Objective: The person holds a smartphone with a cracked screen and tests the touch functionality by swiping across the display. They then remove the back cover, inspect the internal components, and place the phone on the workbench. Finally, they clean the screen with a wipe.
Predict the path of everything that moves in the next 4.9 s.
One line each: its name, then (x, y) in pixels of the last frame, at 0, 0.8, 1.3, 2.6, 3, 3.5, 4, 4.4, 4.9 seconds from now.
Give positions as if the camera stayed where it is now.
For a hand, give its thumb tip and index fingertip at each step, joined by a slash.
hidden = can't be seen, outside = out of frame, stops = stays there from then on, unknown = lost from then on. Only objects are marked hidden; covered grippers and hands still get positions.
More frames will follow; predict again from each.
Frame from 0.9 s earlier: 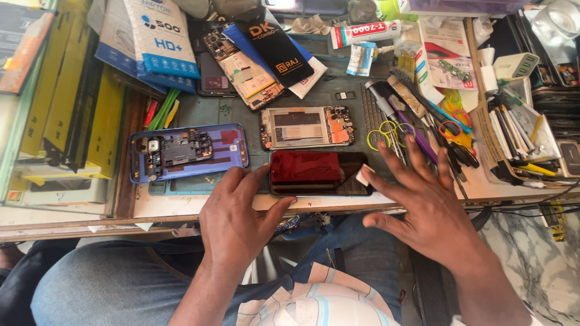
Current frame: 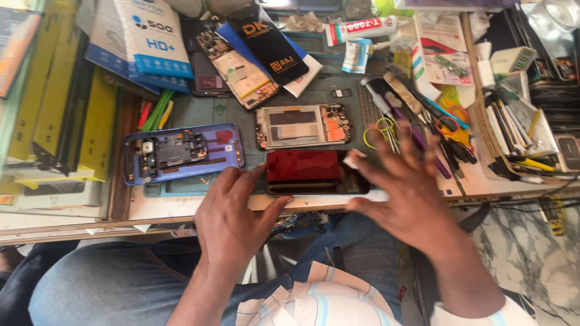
small white wipe: (353, 159) (347, 161) (331, 161) (274, 176) (278, 187) (277, 192) (364, 185) (366, 183) (338, 163)
right hand: (351, 207)/(348, 158) (342, 209)/(335, 159) (330, 207)/(326, 158) (298, 240)/(273, 175) (311, 244)/(282, 185) (302, 256)/(279, 191) (373, 243)/(361, 186) (364, 214)/(365, 185) (331, 209)/(335, 165)

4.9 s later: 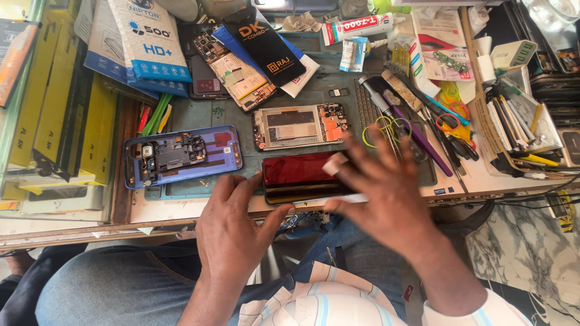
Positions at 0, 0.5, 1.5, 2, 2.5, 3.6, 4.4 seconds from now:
small white wipe: (333, 165) (314, 188) (289, 188) (281, 196) (317, 191) (355, 158) (263, 174)
left hand: (290, 209)/(256, 176) (290, 217)/(253, 155) (290, 216)/(254, 158) stops
right hand: (327, 212)/(331, 167) (325, 238)/(312, 186) (304, 248)/(288, 182) (303, 259)/(276, 195) (327, 251)/(309, 193) (351, 212)/(353, 158) (280, 247)/(260, 171)

